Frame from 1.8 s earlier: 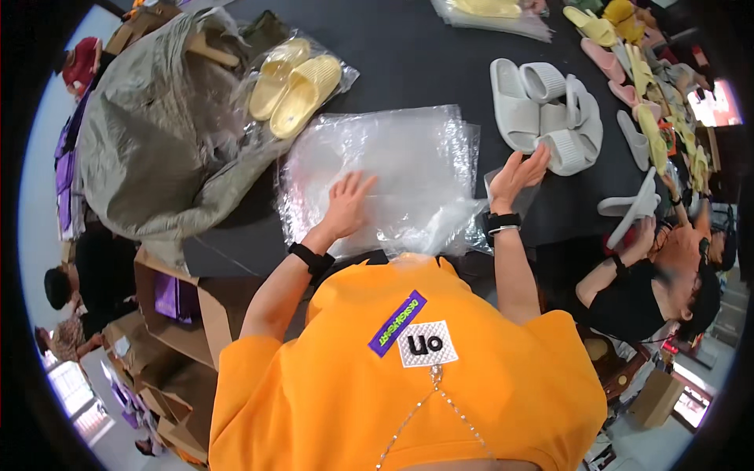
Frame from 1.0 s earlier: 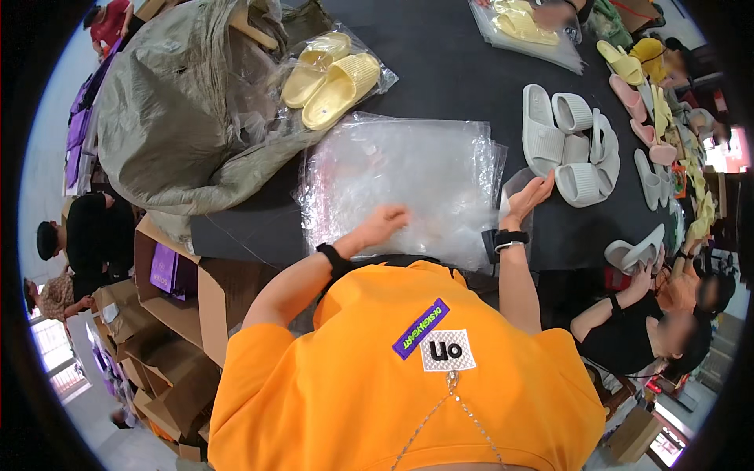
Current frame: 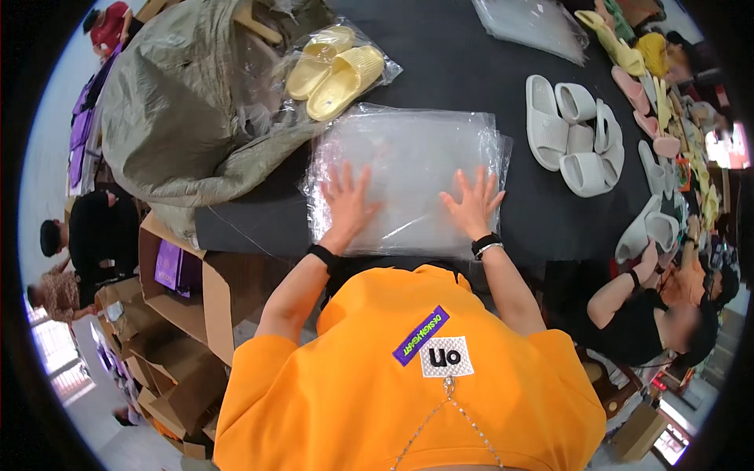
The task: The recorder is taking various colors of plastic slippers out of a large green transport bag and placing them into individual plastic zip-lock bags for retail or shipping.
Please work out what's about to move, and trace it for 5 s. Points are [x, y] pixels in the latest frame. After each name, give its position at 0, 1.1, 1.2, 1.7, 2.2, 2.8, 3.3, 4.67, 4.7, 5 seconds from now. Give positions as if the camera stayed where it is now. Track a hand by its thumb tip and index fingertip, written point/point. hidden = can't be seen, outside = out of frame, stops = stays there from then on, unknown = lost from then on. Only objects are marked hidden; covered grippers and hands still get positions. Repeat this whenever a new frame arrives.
pair of yellow slippers: [333, 73] [333, 73] [333, 73] [333, 73] [333, 73] [333, 73] [306, 65] [401, 176] stops
clear plastic bag: [339, 71] [339, 71] [339, 71] [339, 71] [339, 71] [339, 71] [309, 66] [385, 182] stops
left hand: [376, 202]/[362, 167] [392, 254]/[408, 216] [391, 256]/[405, 217] [389, 259]/[405, 218] [363, 256]/[381, 224] [294, 82]/[282, 62] [279, 19]/[283, 13] [274, 145]/[269, 144] [268, 144]/[263, 143] [316, 205]/[322, 197]
right hand: [446, 198]/[465, 172] [463, 215]/[480, 191] [463, 214]/[480, 190] [453, 268]/[445, 236] [450, 261]/[447, 237] [457, 251]/[457, 232] [433, 199]/[432, 187] [469, 213]/[466, 209] [467, 214]/[464, 210] [460, 221]/[461, 209]

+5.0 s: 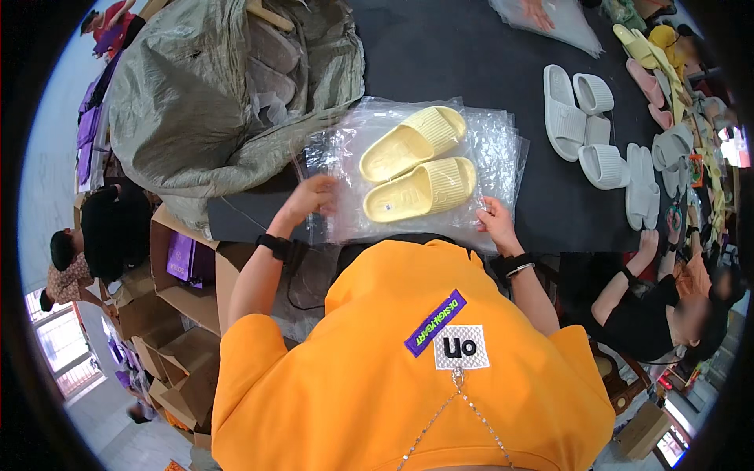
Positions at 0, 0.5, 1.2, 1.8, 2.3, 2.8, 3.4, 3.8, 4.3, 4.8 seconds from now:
pair of yellow slippers: [418, 165] [421, 159] [398, 158] [412, 158] [366, 168] [310, 118] [349, 140] [467, 146] [383, 104] [361, 165]
clear plastic bag: [406, 171] [413, 169] [412, 170] [411, 169] [421, 176] [434, 157] [431, 173] [417, 167] [429, 172] [421, 167]
left hand: [332, 194]/[339, 185] [416, 171]/[427, 150] [392, 165]/[405, 151] [417, 166]/[409, 143] [362, 176]/[361, 168] [293, 127]/[294, 111] [345, 141]/[340, 137] [466, 149]/[465, 142] [377, 97]/[376, 90] [350, 177]/[353, 167]
right hand: [478, 210]/[479, 198] [475, 206]/[474, 184] [482, 194]/[484, 176] [476, 193]/[479, 173] [508, 207]/[501, 190] [487, 209]/[504, 188] [478, 218]/[485, 200] [472, 223]/[475, 209] [478, 220]/[477, 213] [487, 215]/[486, 212]

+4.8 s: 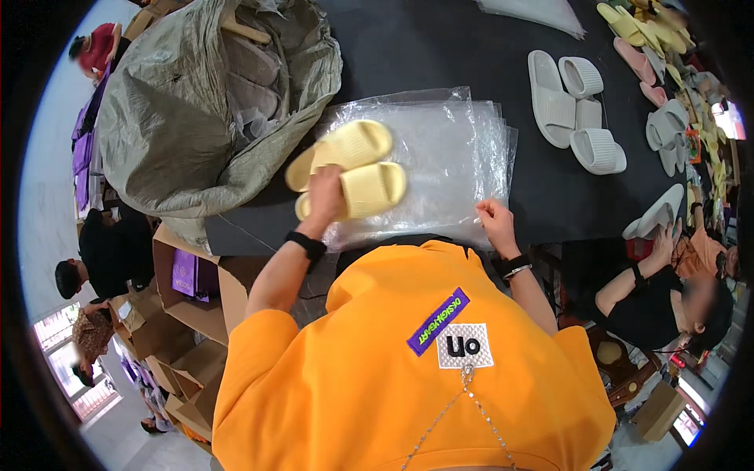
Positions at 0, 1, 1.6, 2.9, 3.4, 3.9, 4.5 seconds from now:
pair of yellow slippers: [349, 171] [450, 179] [543, 112] [640, 139] stops
clear plastic bag: [410, 167] [420, 147] [429, 157] [412, 175] stops
left hand: [339, 184]/[341, 173] [437, 188]/[447, 181] [433, 183]/[441, 168] [401, 228]/[410, 214] [383, 249]/[382, 209] [374, 250]/[381, 211] [301, 100]/[295, 77]
right hand: [480, 210]/[479, 208] [489, 197]/[494, 167] [569, 146]/[571, 142] [468, 224]/[466, 192] [457, 242]/[460, 209] [457, 243]/[462, 210] [465, 239]/[468, 209]

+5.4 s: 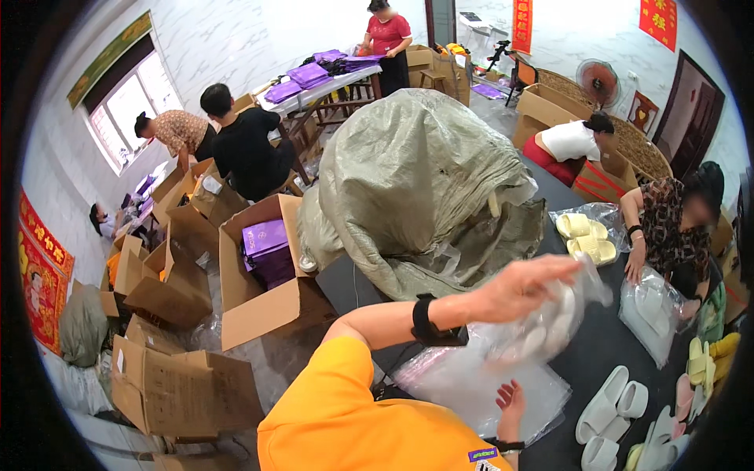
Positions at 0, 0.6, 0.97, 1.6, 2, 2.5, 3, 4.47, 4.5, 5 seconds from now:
pair of white slippers: [542, 326] [492, 395] [490, 394] [491, 395] [491, 394] [492, 391] [494, 383] [427, 321] [428, 316] [512, 325]
clear plastic bag: [545, 318] [487, 389] [485, 389] [483, 389] [484, 388] [483, 390] [483, 383] [487, 384] [488, 385] [494, 407]
left hand: [543, 299]/[579, 262] [465, 335]/[468, 326] [460, 356]/[458, 338] [444, 357]/[437, 353] [449, 348]/[457, 341] [467, 373]/[483, 362] [465, 371]/[483, 356] [418, 320]/[425, 310] [416, 312]/[422, 303] [480, 317]/[494, 304]
right hand: [518, 390]/[511, 380] [522, 431]/[521, 425] [521, 425]/[519, 423] [520, 430]/[521, 428] [504, 439]/[512, 435] [502, 440]/[508, 431] [501, 430]/[514, 421] [511, 445]/[513, 444] [511, 446]/[515, 444] [503, 443]/[509, 436]

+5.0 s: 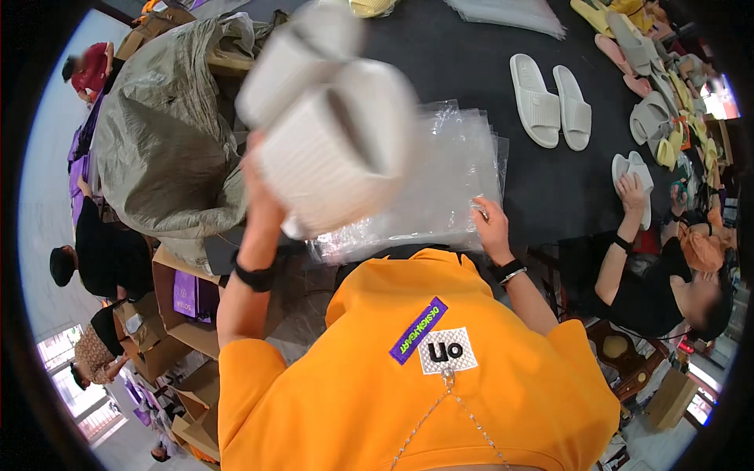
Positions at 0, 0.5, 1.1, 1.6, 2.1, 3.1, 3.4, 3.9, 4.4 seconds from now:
pair of white slippers: [328, 124] [363, 136] [397, 185] [357, 156] [476, 137] [577, 110] stops
clear plastic bag: [426, 194] [419, 191] [406, 184] [432, 189] [424, 194] [399, 185] [403, 178] stops
left hand: [284, 156]/[287, 130] [355, 146]/[358, 130] [392, 194]/[402, 177] [339, 174]/[346, 154] [408, 165]/[409, 138] [407, 214]/[413, 184] [408, 215]/[414, 189] [264, 83]/[249, 88] [240, 74]/[242, 75]
right hand: [477, 212]/[475, 200] [478, 222]/[475, 217] [485, 227]/[492, 208] [482, 213]/[492, 191] [513, 163]/[520, 146] [452, 203]/[457, 188] [420, 207]/[412, 186] [421, 192]/[431, 158] [424, 197]/[433, 163]

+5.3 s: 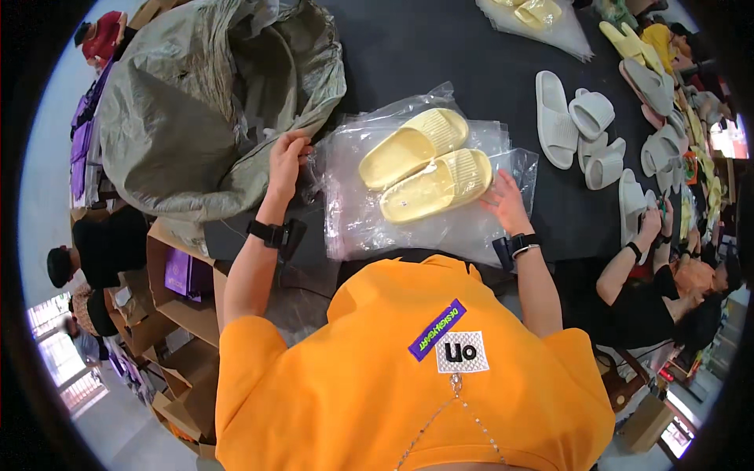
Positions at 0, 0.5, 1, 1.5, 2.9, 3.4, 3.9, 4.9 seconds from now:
pair of yellow slippers: [426, 165] [424, 167] [423, 166] [424, 171] [276, 160] [386, 178] [364, 171] [451, 155]
clear plastic bag: [422, 167] [416, 169] [419, 169] [414, 180] [429, 179] [446, 182] [436, 183] [428, 186]
left hand: [300, 138]/[307, 134] [326, 215]/[333, 200] [325, 186]/[326, 191] [374, 203]/[381, 186] [267, 169]/[265, 152] [380, 185]/[383, 174] [359, 179]/[359, 166] [451, 162]/[456, 155]
right hand: [503, 175]/[496, 171] [497, 175]/[495, 175] [497, 170]/[493, 172] [494, 182]/[490, 184] [521, 214]/[516, 214] [494, 230]/[493, 232] [492, 130]/[498, 122] [456, 249]/[455, 227]

